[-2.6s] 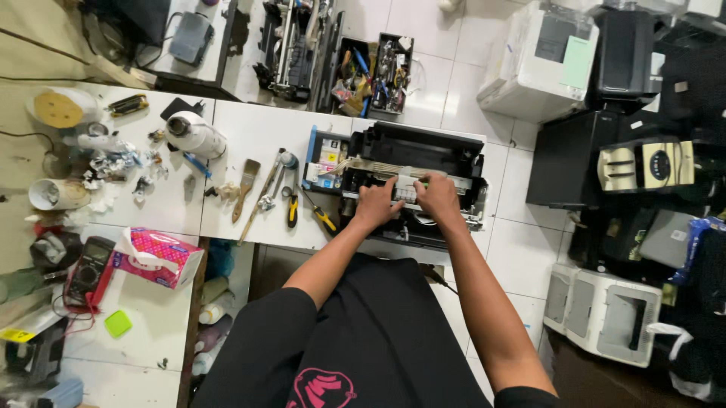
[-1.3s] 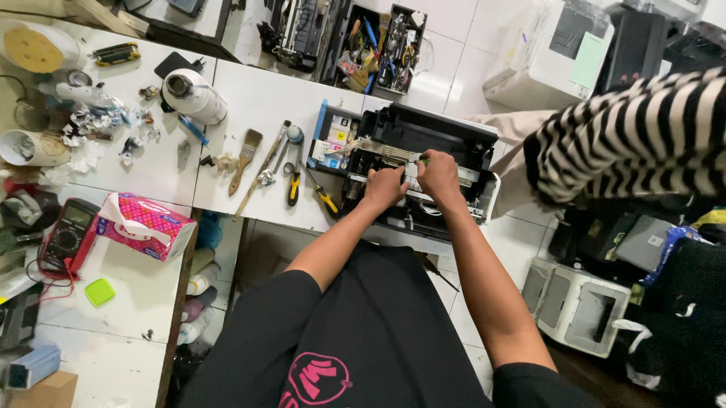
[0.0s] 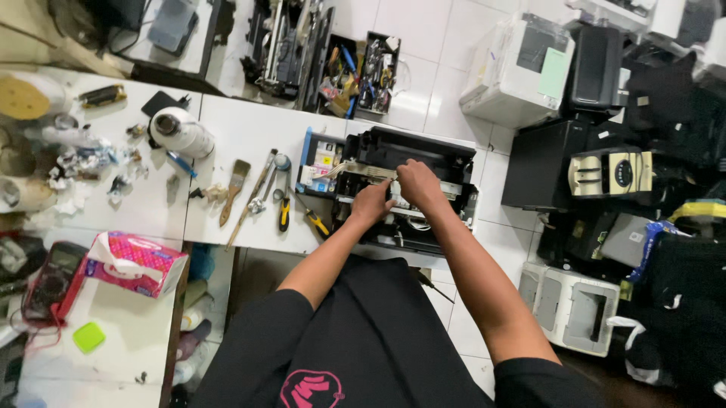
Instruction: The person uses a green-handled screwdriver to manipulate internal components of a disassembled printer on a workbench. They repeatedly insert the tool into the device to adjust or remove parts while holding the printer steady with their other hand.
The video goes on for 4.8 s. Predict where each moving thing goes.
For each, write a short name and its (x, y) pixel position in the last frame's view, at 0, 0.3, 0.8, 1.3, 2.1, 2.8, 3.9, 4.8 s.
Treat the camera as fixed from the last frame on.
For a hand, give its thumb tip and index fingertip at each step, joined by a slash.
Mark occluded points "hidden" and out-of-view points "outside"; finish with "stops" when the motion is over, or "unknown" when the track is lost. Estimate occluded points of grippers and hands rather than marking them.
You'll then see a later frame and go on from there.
green-handled screwdriver: (399, 173) (409, 179) (529, 139) (430, 197) (423, 199) (422, 199) (419, 205) (421, 217)
small black plastic piece: hidden hidden (386, 197) (384, 191) (380, 180) hidden (386, 182) hidden
left hand: (400, 210)/(395, 186) (395, 211)/(392, 188) (399, 210)/(393, 188) (400, 210)/(390, 176) (394, 181)/(392, 173) (399, 189)/(393, 186) (396, 194)/(391, 191) (410, 222)/(418, 203)
right hand: (402, 184)/(402, 184) (410, 186)/(411, 182) (532, 151)/(533, 143) (422, 198)/(423, 195) (418, 204)/(419, 199) (420, 206)/(421, 201) (417, 213)/(416, 209) (419, 225)/(419, 219)

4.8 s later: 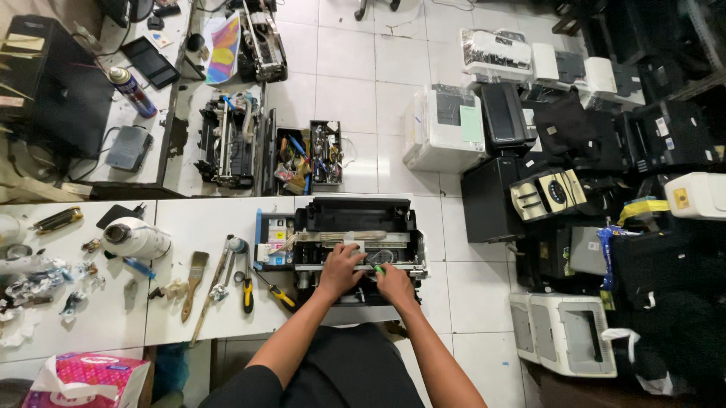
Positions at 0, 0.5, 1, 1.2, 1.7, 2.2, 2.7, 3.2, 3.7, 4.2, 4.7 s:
green-handled screwdriver: (379, 269) (378, 273) (375, 273) (372, 270) (373, 273) (383, 265) (375, 246) (358, 241) (367, 250) (377, 260) (410, 218)
small black plastic piece: hidden hidden hidden hidden hidden (351, 259) (333, 248) (332, 245) stops
left hand: (368, 275)/(371, 257) (367, 274)/(365, 253) (367, 269)/(366, 258) (366, 268)/(363, 254) (366, 267)/(359, 256) (366, 266)/(361, 259) (339, 254)/(337, 242) (338, 248)/(340, 241) (345, 244)/(344, 242) stops
right hand: (377, 277)/(378, 272) (375, 274)/(374, 269) (374, 279)/(375, 271) (372, 282)/(374, 272) (372, 284)/(372, 270) (375, 268)/(376, 261) (367, 250)/(366, 246) (350, 246)/(350, 241) (366, 257)/(367, 252) (371, 274)/(378, 272) (401, 222)/(408, 221)

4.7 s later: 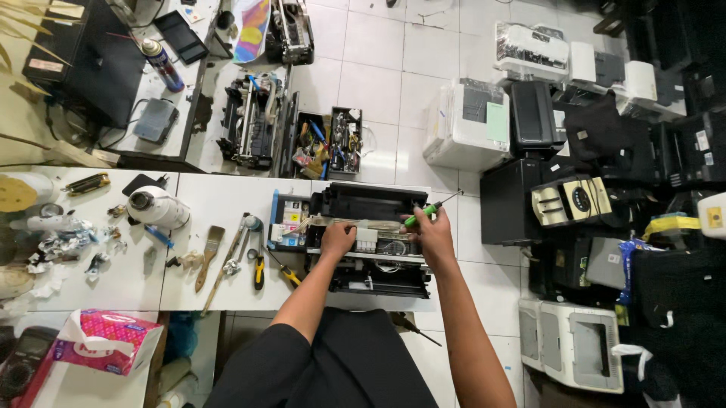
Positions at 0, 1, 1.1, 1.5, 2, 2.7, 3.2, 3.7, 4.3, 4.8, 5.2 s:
green-handled screwdriver: (427, 212) hidden hidden hidden (388, 252) hidden hidden hidden (388, 248) (374, 234) (383, 243)
small black plastic piece: (348, 229) (500, 192) (496, 197) (530, 208) (548, 203) (563, 186) (613, 151) (548, 177) hidden hidden hidden
left hand: (358, 231)/(357, 230) (510, 197)/(534, 163) (507, 201)/(531, 163) (547, 221)/(580, 167) (578, 214)/(603, 154) (588, 193)/(608, 137) (643, 162)/(667, 82) (588, 187)/(608, 127) (359, 252)/(360, 238) (354, 248)/(361, 231) (360, 231)/(359, 227)
right hand: (417, 215)/(424, 214) (379, 265)/(381, 254) (380, 261)/(381, 251) (386, 255)/(382, 248) (379, 261)/(398, 246) (397, 262)/(410, 250) (407, 260)/(418, 246) (394, 246)/(403, 235) (384, 252)/(384, 241) (370, 241)/(369, 233) (383, 248)/(382, 246)

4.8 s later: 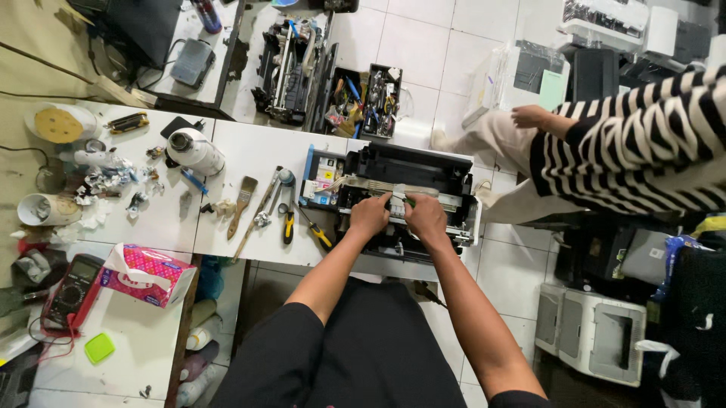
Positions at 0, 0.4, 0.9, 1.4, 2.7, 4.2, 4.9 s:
left hand: (387, 213)/(395, 196) (394, 196)/(394, 193) stops
right hand: (404, 207)/(403, 200) (417, 216)/(415, 214) stops

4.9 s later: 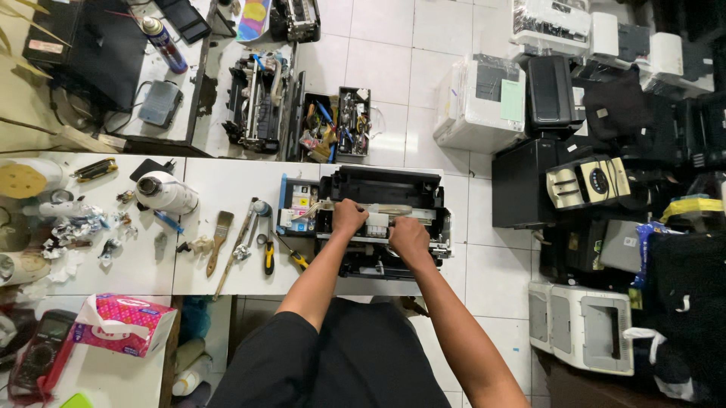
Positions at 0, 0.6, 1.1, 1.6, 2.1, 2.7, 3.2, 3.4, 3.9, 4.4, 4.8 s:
right hand: (392, 235)/(393, 235) (390, 235)/(394, 236) (392, 234)/(394, 235) (392, 235)/(393, 236) (390, 234)/(391, 235) (389, 234)/(390, 234) (389, 234)/(391, 235) (391, 235)/(391, 236) (389, 235)/(391, 235) (393, 234)/(394, 236) (389, 218)/(392, 212)

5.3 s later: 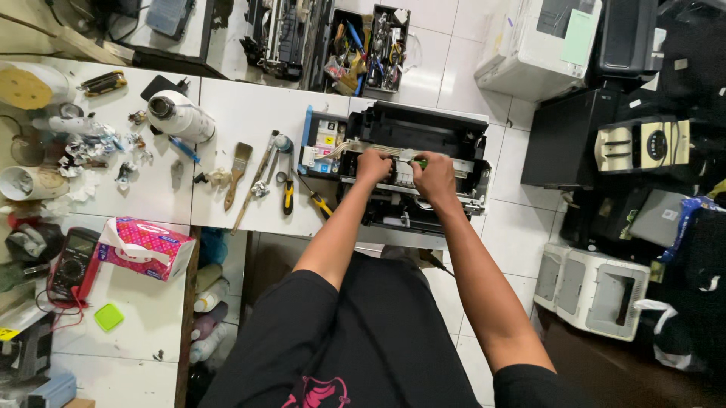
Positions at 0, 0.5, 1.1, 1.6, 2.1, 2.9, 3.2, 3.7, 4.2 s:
print head carriage with white ink dampers: (403, 173) (402, 172) (402, 173) (403, 173) (401, 174) (389, 168) stops
right hand: (411, 164)/(411, 157) (406, 161)/(409, 158) (407, 158)/(412, 157) (408, 159)/(411, 157) (408, 163)/(407, 161) (391, 164)/(397, 161) (393, 160)/(402, 164) (389, 161)/(397, 165) (393, 166)/(405, 173)

